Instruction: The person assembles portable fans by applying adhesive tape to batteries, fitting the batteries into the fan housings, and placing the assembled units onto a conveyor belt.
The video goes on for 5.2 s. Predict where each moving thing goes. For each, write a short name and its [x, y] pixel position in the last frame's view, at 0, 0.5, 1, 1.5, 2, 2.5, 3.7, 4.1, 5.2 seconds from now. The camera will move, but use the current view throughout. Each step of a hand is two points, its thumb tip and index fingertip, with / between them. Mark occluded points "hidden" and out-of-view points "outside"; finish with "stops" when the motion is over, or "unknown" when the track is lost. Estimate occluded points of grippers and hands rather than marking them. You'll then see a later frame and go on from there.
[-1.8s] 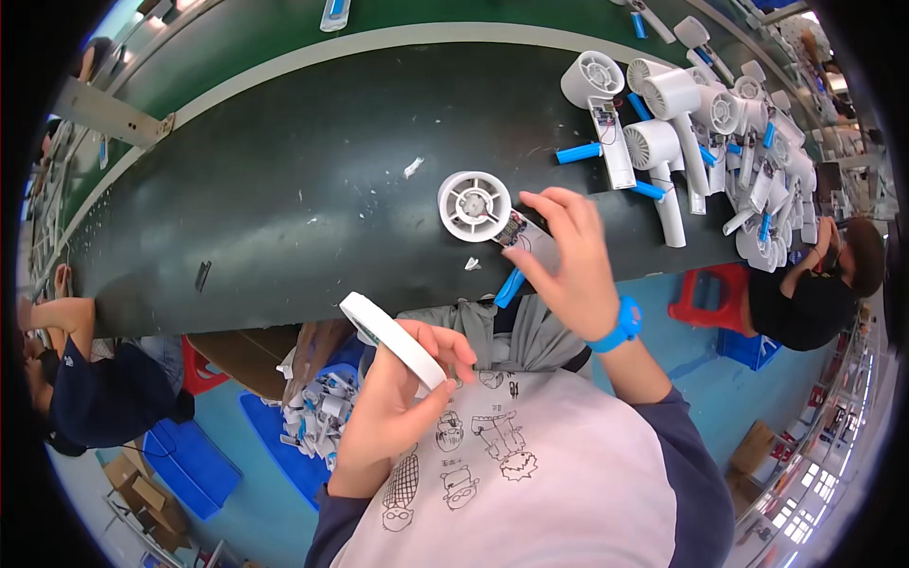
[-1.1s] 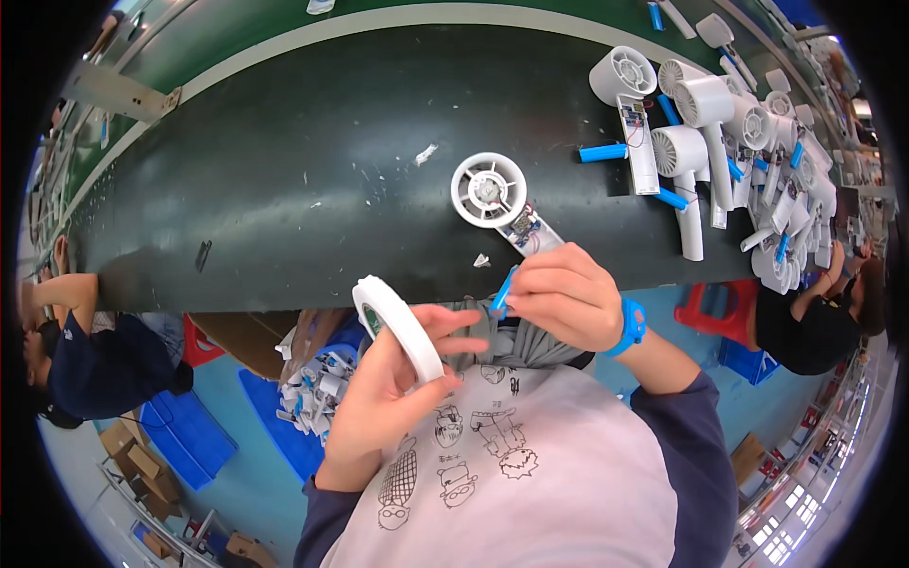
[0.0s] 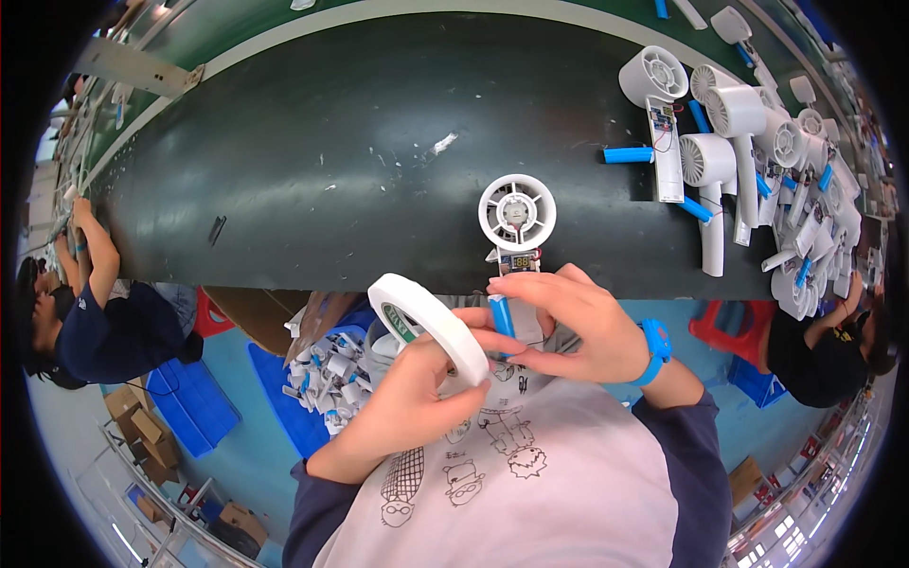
white tape roll: [429, 329] [457, 348] [449, 346] [441, 350] [421, 347] [459, 342] [367, 318] [323, 343] [397, 294]
white handheld fan: [518, 241] [495, 239] [494, 249] [503, 252] [520, 248] [545, 268] outside stops
blue battery: [501, 318] [492, 322] [479, 324] [491, 317] [504, 318] [523, 327] outside stops
white handheld fan: hidden hidden hidden hidden hidden hidden outside [326, 11] [465, 186]
blue battery: hidden hidden hidden hidden hidden hidden outside [340, 43] [506, 275]
left hand: [484, 385]/[513, 354] [476, 420]/[503, 401] [489, 421]/[509, 374] [483, 394]/[486, 380] [456, 395]/[477, 358] [491, 388]/[513, 376] [408, 377]/[414, 372] [365, 380]/[367, 376] [464, 338]/[481, 294]
right hand: [529, 355]/[500, 289] [518, 365]/[494, 288] [503, 363]/[486, 294] [484, 353]/[500, 299] [519, 342]/[532, 280] [540, 351]/[540, 314] outside [367, 55]/[373, 1] [514, 240]/[508, 216]

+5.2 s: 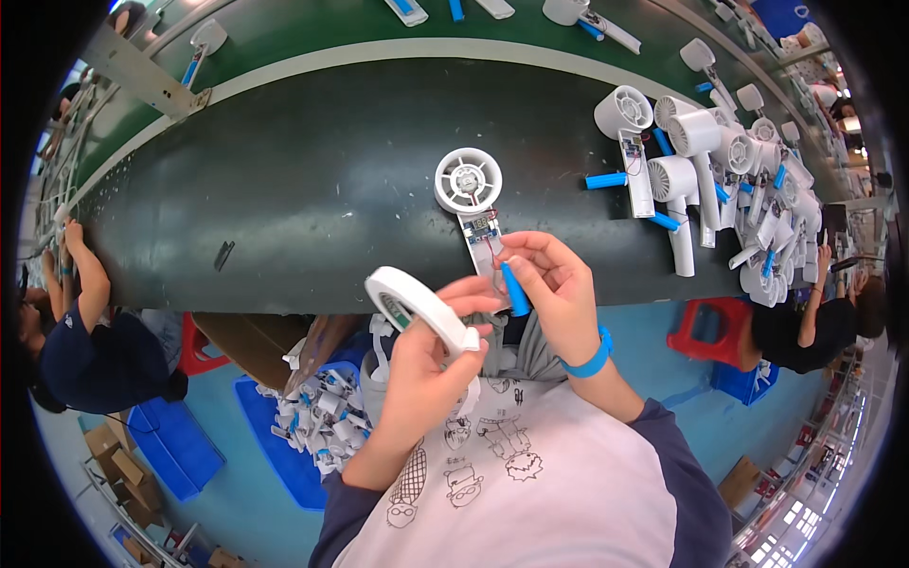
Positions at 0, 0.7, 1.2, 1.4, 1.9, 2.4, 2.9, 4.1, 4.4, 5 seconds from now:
white tape roll: [419, 311] [430, 309] [411, 310] [417, 338] [506, 362] [504, 373] [441, 360] [481, 366] [488, 366] [473, 375]
white handheld fan: [477, 213] [483, 223] [477, 231] [480, 233] [475, 226] [477, 236] [504, 277] [539, 279] [545, 276] [506, 107]
blue battery: [514, 288] [498, 305] [481, 318] [497, 307] [479, 251] [482, 258] [491, 345] [547, 338] [535, 331] [504, 147]
left hand: [481, 347]/[495, 305] [480, 350]/[495, 305] [463, 350]/[481, 320] [459, 388]/[464, 364] [515, 412]/[525, 396] [511, 408]/[507, 413] [482, 410]/[484, 378] [498, 412]/[527, 370] [505, 416]/[534, 375] [490, 429]/[519, 412]
right hand: [517, 259]/[509, 240] [503, 328]/[503, 283] [503, 342]/[475, 276] [516, 338]/[499, 260] [492, 280]/[514, 207] [487, 288]/[522, 216] [511, 376]/[501, 291] [555, 369]/[562, 323] [557, 362]/[547, 327] [503, 132]/[508, 114]

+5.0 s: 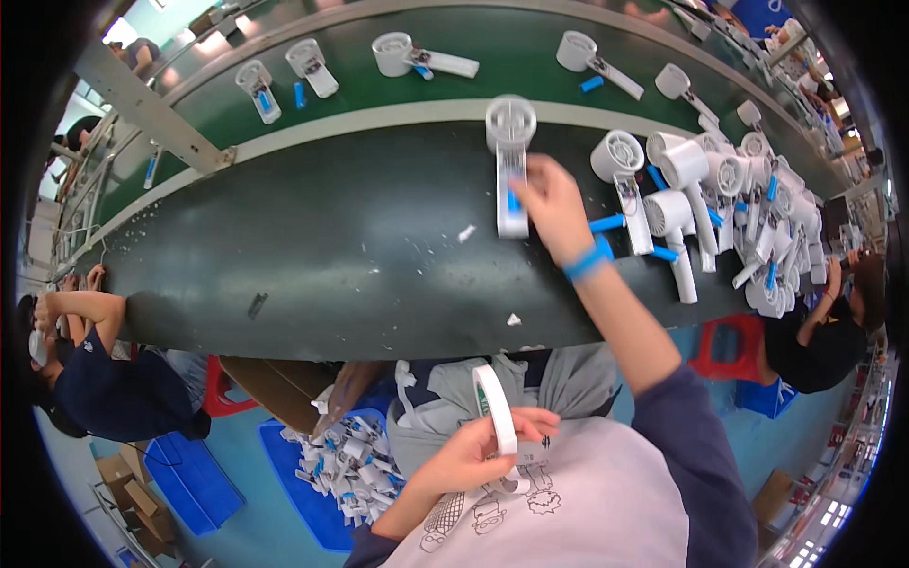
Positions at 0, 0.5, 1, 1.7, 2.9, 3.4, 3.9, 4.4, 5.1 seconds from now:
white tape roll: [494, 410] [451, 377] [357, 318] [334, 273] [371, 502] [388, 456] [452, 362] [453, 412] [399, 560]
white handheld fan: [511, 159] [277, 93] stops
blue battery: [513, 197] [272, 113] stops
white handheld fan: [418, 58] [418, 58] [385, 53] [315, 68] hidden hidden hidden hidden hidden
white handheld fan: [311, 67] [311, 67] [311, 67] [291, 82] hidden hidden hidden hidden hidden
white handheld fan: [592, 61] [592, 61] [592, 61] [592, 61] [592, 61] [592, 61] [478, 63] [560, 55] [341, 455]
white handheld fan: [682, 89] [682, 89] [682, 89] [682, 89] [682, 89] [682, 89] [682, 89] [576, 55] [340, 464]
left hand: [512, 459]/[539, 442] [462, 423]/[500, 392] [410, 357]/[413, 347] [382, 297]/[374, 289] [412, 535]/[402, 529] [382, 512]/[379, 491] [447, 412]/[438, 386] [460, 465]/[455, 445] outside
right hand: [510, 185]/[513, 167] [419, 279]/[384, 271] [407, 85]/[418, 41] [315, 99]/[322, 84] [381, 451]/[372, 438] [440, 295]/[418, 271] [507, 74]/[510, 68] [581, 58]/[578, 47] [363, 469]/[347, 447]

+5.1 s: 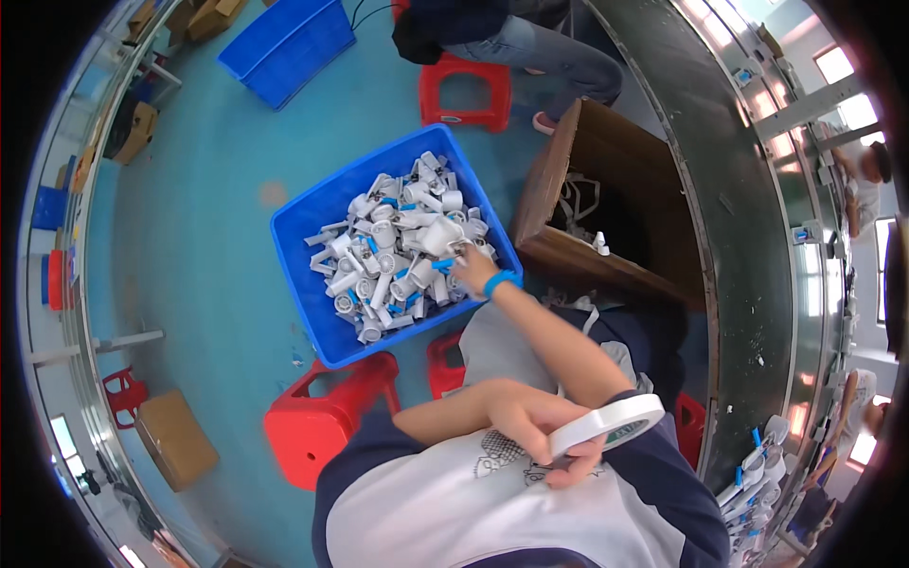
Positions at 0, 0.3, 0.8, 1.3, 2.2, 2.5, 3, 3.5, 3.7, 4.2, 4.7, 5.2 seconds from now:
white tape roll: [606, 425] [569, 359] [713, 459] [748, 483] [719, 373] [730, 361] [733, 380] [722, 393] [728, 389] [721, 380] [721, 379] [706, 407]
white handheld fan: hidden hidden hidden hidden [803, 424] [793, 395] [749, 397] [742, 403] [750, 402] [752, 408] [752, 405] [755, 396]
blue battery: hidden hidden hidden hidden [798, 429] [796, 400] [744, 420] [722, 426] [732, 426] [724, 424] [726, 425] [735, 423]
left hand: [543, 469]/[570, 457] [517, 404]/[539, 384] [659, 505]/[690, 494] [720, 511]/[711, 520] [701, 409]/[706, 398] [710, 399]/[717, 388] [722, 407]/[730, 397] [706, 436]/[724, 424] [711, 431]/[729, 420] [705, 423]/[717, 422] [709, 423]/[716, 423] [698, 448]/[698, 447]
right hand: [447, 273]/[461, 247] [455, 245]/[446, 241] [756, 405]/[752, 382] [774, 460]/[782, 443] [798, 427]/[796, 429] [784, 410]/[795, 398] [725, 419]/[735, 419] [712, 437]/[720, 435] [729, 453]/[730, 435] [715, 448]/[747, 420] [706, 445]/[736, 410] [715, 444]/[735, 407]

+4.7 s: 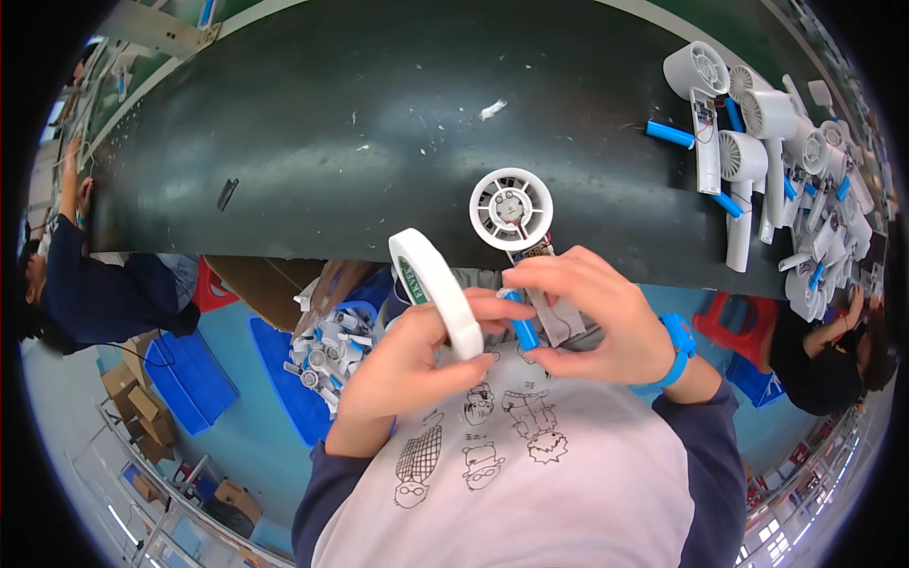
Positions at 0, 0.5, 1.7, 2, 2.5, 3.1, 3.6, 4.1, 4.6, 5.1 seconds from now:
white tape roll: [435, 293] [479, 319] [474, 322] [465, 317] [462, 313] [469, 322] [494, 369] [575, 382] [521, 332] [514, 295]
white handheld fan: [525, 241] [507, 229] [521, 230] [522, 231] [522, 226] outside outside stops
blue battery: [520, 321] [529, 302] [544, 308] [539, 299] [524, 286] outside outside stops
blue battery: [670, 135] [670, 135] [670, 135] [670, 135] [670, 135] [670, 135] [670, 135] [670, 135] [653, 139] [631, 108]
left hand: [484, 359]/[515, 321] [507, 396]/[523, 378] [511, 367]/[533, 316] [501, 361]/[525, 336] [497, 360]/[524, 334] [496, 389]/[507, 381] [494, 416]/[509, 408] [557, 478]/[603, 434] [493, 411]/[494, 400] [520, 361]/[525, 351]
right hand: [544, 348]/[514, 279] [539, 357]/[530, 248] [556, 331]/[565, 291] [559, 323]/[552, 285] [558, 308]/[539, 277] outside [468, 220]/[415, 227] [624, 215]/[568, 208] [675, 151]/[672, 136] [649, 121]/[654, 103]

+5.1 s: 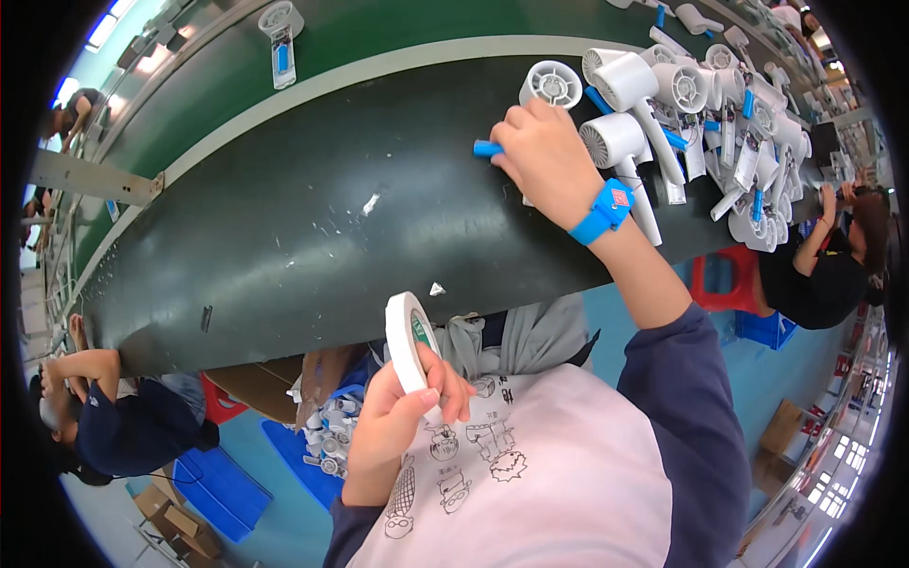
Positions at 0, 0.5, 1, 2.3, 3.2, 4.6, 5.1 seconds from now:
white tape roll: [413, 348] [422, 328] [438, 342] [458, 372] [431, 391] [408, 389] [449, 395]
white handheld fan: [547, 108] [505, 251] [513, 280] [484, 290] [467, 307] [374, 4] [270, 59]
blue battery: [489, 149] [501, 326] [506, 353] [496, 354] [492, 343] [377, 17] [274, 74]
left hand: [434, 397]/[438, 389] [467, 366]/[477, 317] [480, 381]/[496, 333] [500, 418]/[517, 390] [464, 429]/[474, 390] [443, 438]/[450, 416] [485, 464]/[507, 439]
right hand: [508, 153]/[505, 136] [512, 330]/[504, 312] [519, 361]/[522, 350] [515, 386]/[492, 323] [498, 377]/[510, 320] [362, 25]/[377, 8] [383, 235]/[342, 227]

